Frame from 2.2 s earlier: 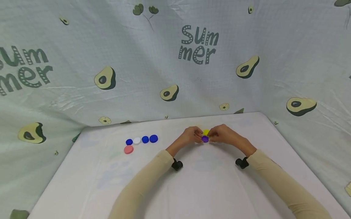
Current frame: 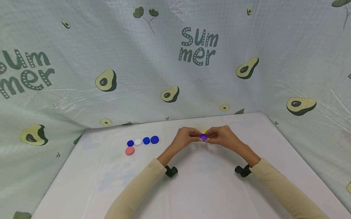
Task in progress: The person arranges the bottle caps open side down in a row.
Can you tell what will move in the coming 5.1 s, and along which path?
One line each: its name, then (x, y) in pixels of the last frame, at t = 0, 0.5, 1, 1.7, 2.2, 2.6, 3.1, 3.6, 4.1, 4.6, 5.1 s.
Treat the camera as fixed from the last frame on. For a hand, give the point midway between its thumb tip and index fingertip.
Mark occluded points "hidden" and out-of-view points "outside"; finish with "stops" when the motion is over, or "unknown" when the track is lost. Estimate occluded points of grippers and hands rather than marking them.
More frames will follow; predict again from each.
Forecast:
purple bottle cap: (203, 137) (198, 138) (195, 140) (189, 141) (181, 141) (174, 142) (168, 140) (163, 139) (160, 139) (152, 138) (145, 138)
left hand: (200, 137) (195, 139) (191, 140) (185, 142) (177, 142) (170, 142) (164, 140) (158, 139) (155, 138) (148, 139) (140, 139)
right hand: (203, 139) (197, 140) (194, 141) (188, 144) (180, 143) (173, 143) (167, 142) (162, 140) (159, 140) (152, 139) (144, 140)

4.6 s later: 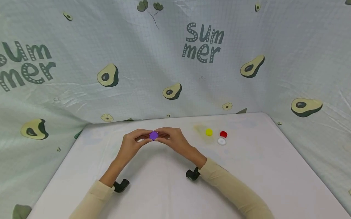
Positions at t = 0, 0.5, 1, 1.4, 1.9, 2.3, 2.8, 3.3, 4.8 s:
purple bottle cap: (154, 136) (146, 136) (143, 140) (141, 146) stops
left hand: (150, 136) (142, 137) (139, 141) (137, 146) (136, 149) (136, 148) (136, 148) (136, 147) (184, 138)
right hand: (153, 136) (145, 137) (142, 141) (140, 147) (138, 149) (138, 148) (138, 147) (138, 146) (209, 136)

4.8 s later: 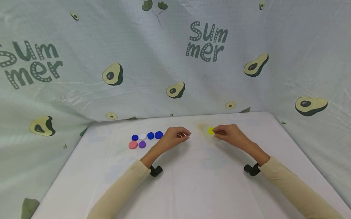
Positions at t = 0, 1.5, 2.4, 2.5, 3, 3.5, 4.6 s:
yellow bottle cap: (212, 131) (213, 131) (212, 130) (211, 129) (208, 130) (203, 135) (189, 136)
left hand: (187, 136) (207, 129) (208, 129) (208, 130) (205, 131) (200, 135) (185, 137)
right hand: (212, 134) (212, 130) (211, 131) (211, 131) (207, 132) (202, 137) (188, 137)

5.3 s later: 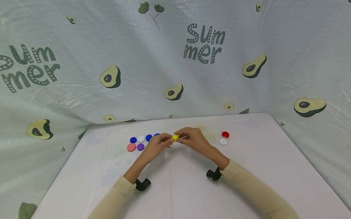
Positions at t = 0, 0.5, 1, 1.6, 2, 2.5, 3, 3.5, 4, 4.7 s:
yellow bottle cap: (175, 137) (164, 138) (159, 138) (152, 142) (149, 143) stops
left hand: (172, 138) (161, 139) (155, 140) (149, 143) (146, 144) (144, 146) (142, 145) (142, 146) (142, 144) (144, 146)
right hand: (174, 138) (163, 137) (157, 140) (151, 143) (149, 144) stops

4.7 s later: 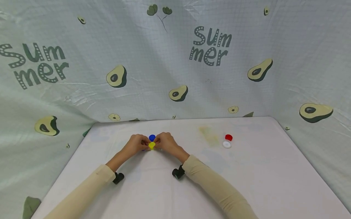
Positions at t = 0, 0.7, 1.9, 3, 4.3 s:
left hand: (148, 146) (151, 144) (215, 140) (221, 144) (221, 147)
right hand: (152, 146) (165, 148) (234, 149) (227, 148) (227, 150)

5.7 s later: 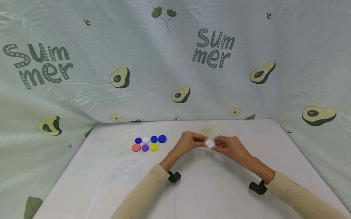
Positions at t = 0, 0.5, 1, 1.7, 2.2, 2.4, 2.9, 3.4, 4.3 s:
white bottle cap: (210, 143) (200, 143) (188, 139) (180, 141) (171, 141) (167, 140) (164, 140) (163, 141) (165, 143)
left hand: (205, 142) (195, 143) (184, 140) (173, 138) (166, 143) (163, 142) (160, 143) stops
right hand: (210, 146) (200, 145) (189, 141) (180, 141) (170, 143) (166, 142) (164, 142) stops

